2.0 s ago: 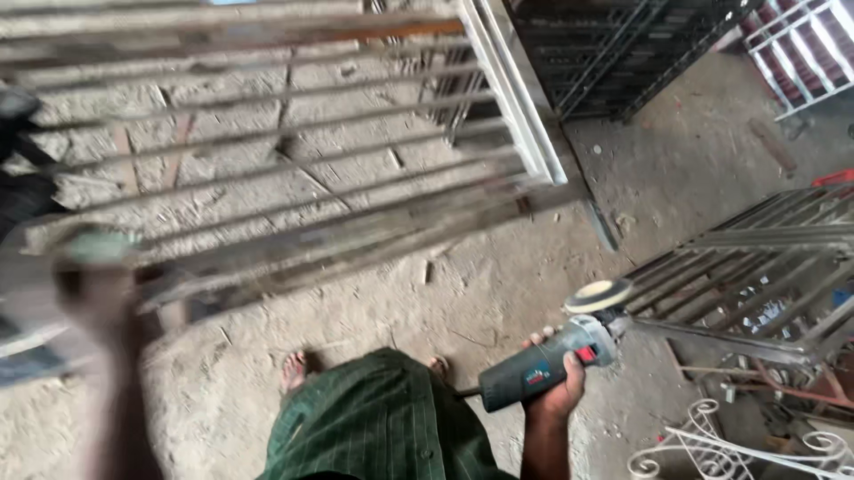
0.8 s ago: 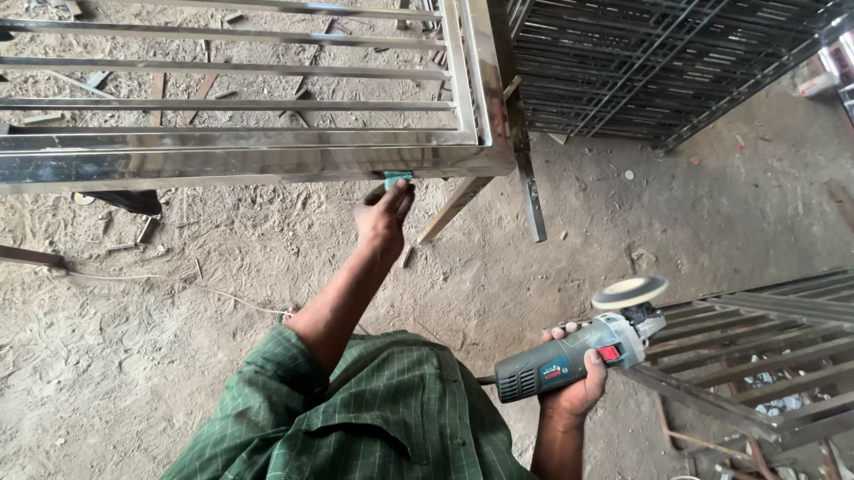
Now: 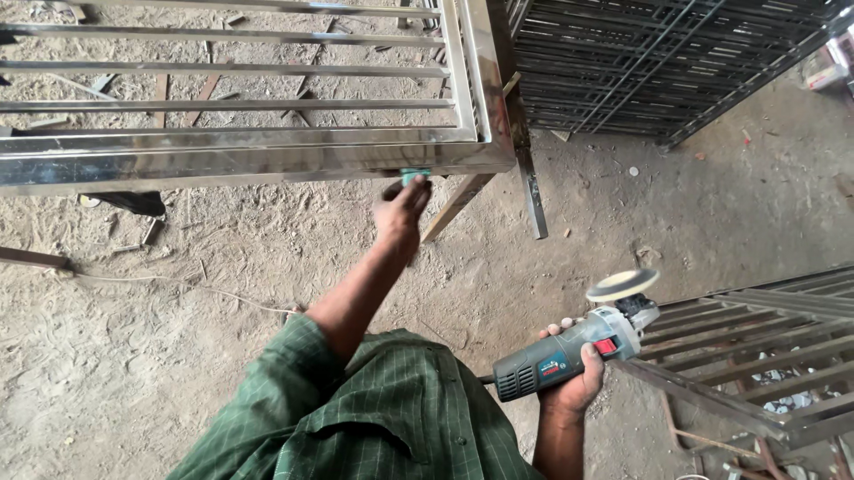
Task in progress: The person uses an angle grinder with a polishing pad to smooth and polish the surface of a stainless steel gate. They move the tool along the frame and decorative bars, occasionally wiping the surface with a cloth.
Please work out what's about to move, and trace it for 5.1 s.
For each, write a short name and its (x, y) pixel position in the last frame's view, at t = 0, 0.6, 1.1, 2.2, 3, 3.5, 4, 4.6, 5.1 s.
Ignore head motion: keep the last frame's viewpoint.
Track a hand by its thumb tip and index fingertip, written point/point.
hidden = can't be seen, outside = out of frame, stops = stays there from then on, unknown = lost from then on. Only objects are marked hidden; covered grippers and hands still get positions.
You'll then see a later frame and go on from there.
angle grinder with polishing pad: (582, 345) (576, 340) (562, 315) (488, 283) (401, 206) (396, 203) (381, 215) (365, 223) (387, 224)
green polishing compound block: (415, 176) (418, 236) (5, 105) hidden outside stops
left hand: (408, 180)/(402, 179) (425, 236)/(409, 223) (30, 101)/outside (283, 232)/(281, 198) (399, 285)/(387, 246) (382, 293)/(369, 243) (368, 299)/(356, 261) (354, 309)/(339, 266) (371, 302)/(357, 263)
right hand: (589, 348)/(582, 321) (582, 338)/(573, 313) (569, 301)/(556, 283) (489, 283)/(488, 260) (404, 219)/(389, 191) (409, 201)/(390, 192) (384, 216)/(369, 208) (369, 220)/(360, 204) (383, 214)/(379, 197)

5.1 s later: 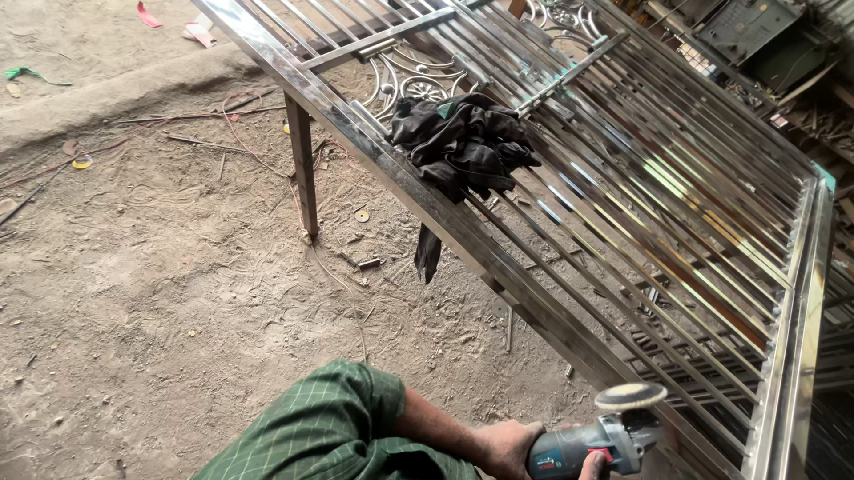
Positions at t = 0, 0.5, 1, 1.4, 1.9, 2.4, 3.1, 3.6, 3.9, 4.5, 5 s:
angle grinder with polishing pad: (595, 444) (582, 467) outside outside outside outside outside outside outside outside outside
left hand: outside/(541, 441) outside outside outside/(526, 472) outside outside/(524, 468) outside/(521, 463) outside/(514, 456) stops
right hand: (598, 434)/(593, 413) (573, 471)/(578, 456) outside outside outside outside outside outside outside outside outside

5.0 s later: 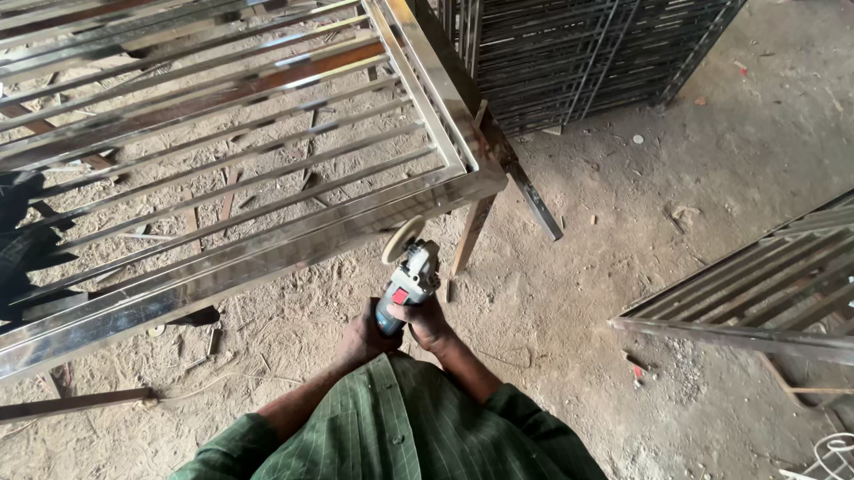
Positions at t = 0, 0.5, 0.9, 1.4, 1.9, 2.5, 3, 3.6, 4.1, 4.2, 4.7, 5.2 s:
angle grinder with polishing pad: (407, 283) (391, 291) (392, 294) (407, 280) (395, 283) (412, 274) (422, 269) (397, 278) (411, 271) (423, 265) (436, 264) (426, 275)
left hand: (394, 339)/(376, 309) (391, 336)/(372, 306) (382, 335)/(364, 310) (377, 331)/(362, 311) (378, 326)/(362, 304) (377, 319)/(361, 293) (376, 317)/(367, 290) (392, 333)/(377, 288) (401, 331)/(383, 283) (405, 324)/(392, 284) (416, 322)/(403, 282) (415, 332)/(402, 283)
right hand: (388, 311)/(387, 285) (386, 317)/(383, 291) (384, 315)/(377, 291) (388, 307)/(379, 286) (384, 308)/(375, 283) (392, 293)/(381, 280) (412, 286)/(394, 273) (384, 295)/(388, 275) (391, 288)/(398, 275) (404, 284)/(411, 268) (416, 281)/(425, 264) (406, 288)/(409, 273)

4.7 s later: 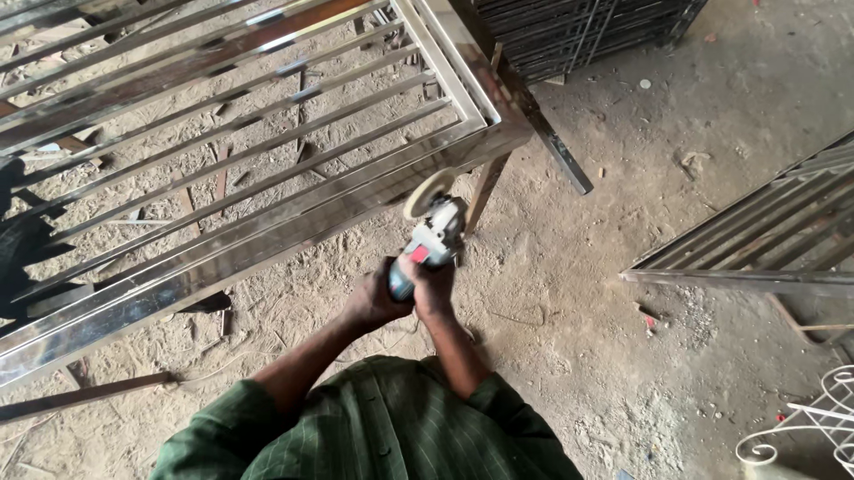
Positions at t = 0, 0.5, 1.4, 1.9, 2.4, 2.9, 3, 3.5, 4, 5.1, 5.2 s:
angle grinder with polishing pad: (426, 241) (415, 253) (413, 259) (391, 266) (419, 252) (392, 266) (399, 259) (421, 251) (405, 264) (420, 249) (451, 233)
left hand: (409, 301)/(394, 261) (408, 312)/(392, 262) (402, 320)/(388, 275) (395, 325)/(374, 277) (410, 306)/(392, 265) (390, 314)/(369, 274) (390, 313)/(371, 277) (413, 305)/(393, 272) (409, 324)/(386, 286) (408, 305)/(388, 269) (429, 289)/(411, 250)
right hand: (405, 261)/(413, 242) (394, 269)/(397, 252) (394, 277)/(401, 260) (375, 289)/(384, 266) (400, 270)/(409, 251) (377, 281)/(381, 265) (381, 280)/(384, 264) (401, 268)/(412, 251) (391, 281)/(411, 255) (403, 269)/(409, 249) (435, 247)/(434, 233)

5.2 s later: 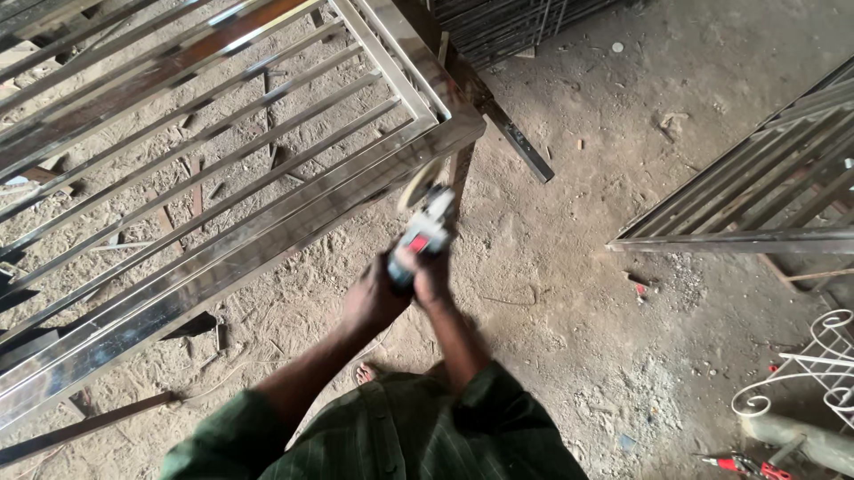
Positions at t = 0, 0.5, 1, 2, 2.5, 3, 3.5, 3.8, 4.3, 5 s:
angle grinder with polishing pad: (422, 232) (432, 238) (421, 243) (450, 231) (445, 238) (448, 240) (449, 236) (423, 255) (472, 189) (441, 162)
left hand: (407, 290)/(384, 253) (415, 301)/(391, 270) (425, 301)/(398, 270) (445, 296)/(417, 270) (452, 288)/(422, 263) (461, 286)/(428, 255) (461, 289)/(426, 258) (449, 304)/(416, 277) (495, 264)/(461, 225) (467, 187)/(472, 173)
right hand: (405, 250)/(404, 234) (412, 265)/(414, 244) (411, 266)/(414, 241) (437, 259)/(433, 239) (440, 261)/(436, 235) (441, 263)/(439, 237) (444, 254)/(449, 215) (417, 280)/(421, 240) (452, 214)/(461, 177) (418, 154)/(436, 86)

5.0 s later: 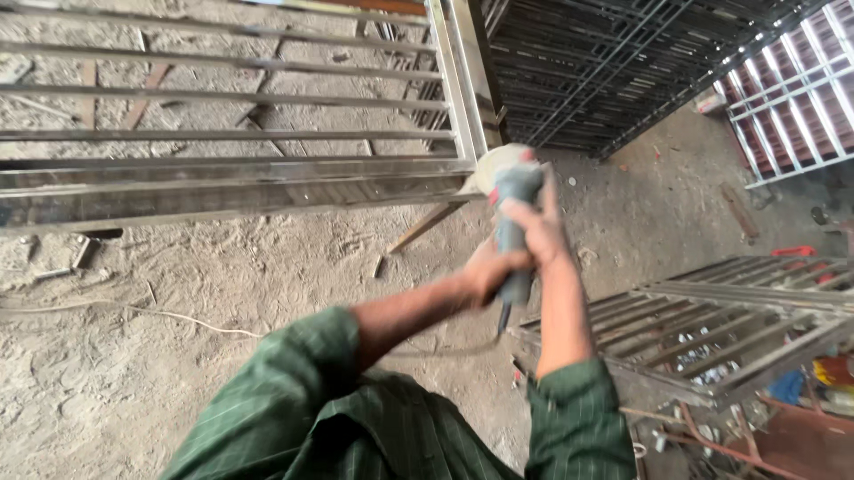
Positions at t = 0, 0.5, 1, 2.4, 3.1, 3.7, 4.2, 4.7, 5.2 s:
angle grinder with polishing pad: (515, 220) (523, 212) (525, 156) (523, 249) (526, 252) (503, 258) (551, 267) (548, 266) (518, 271)
left hand: (534, 256)/(531, 241) (550, 252)/(542, 229) (553, 199)/(549, 184) (580, 282)/(536, 248) (572, 288)/(551, 270) (551, 296)/(533, 278) (584, 312)/(564, 290) (586, 312)/(565, 289) (561, 318)/(539, 297)
right hand: (504, 204)/(540, 156) (521, 200)/(553, 153) (524, 149)/(548, 102) (522, 254)/(516, 175) (522, 255)/(525, 172) (502, 253)/(508, 178) (539, 258)/(557, 189) (539, 265)/(550, 192) (506, 269)/(516, 191)

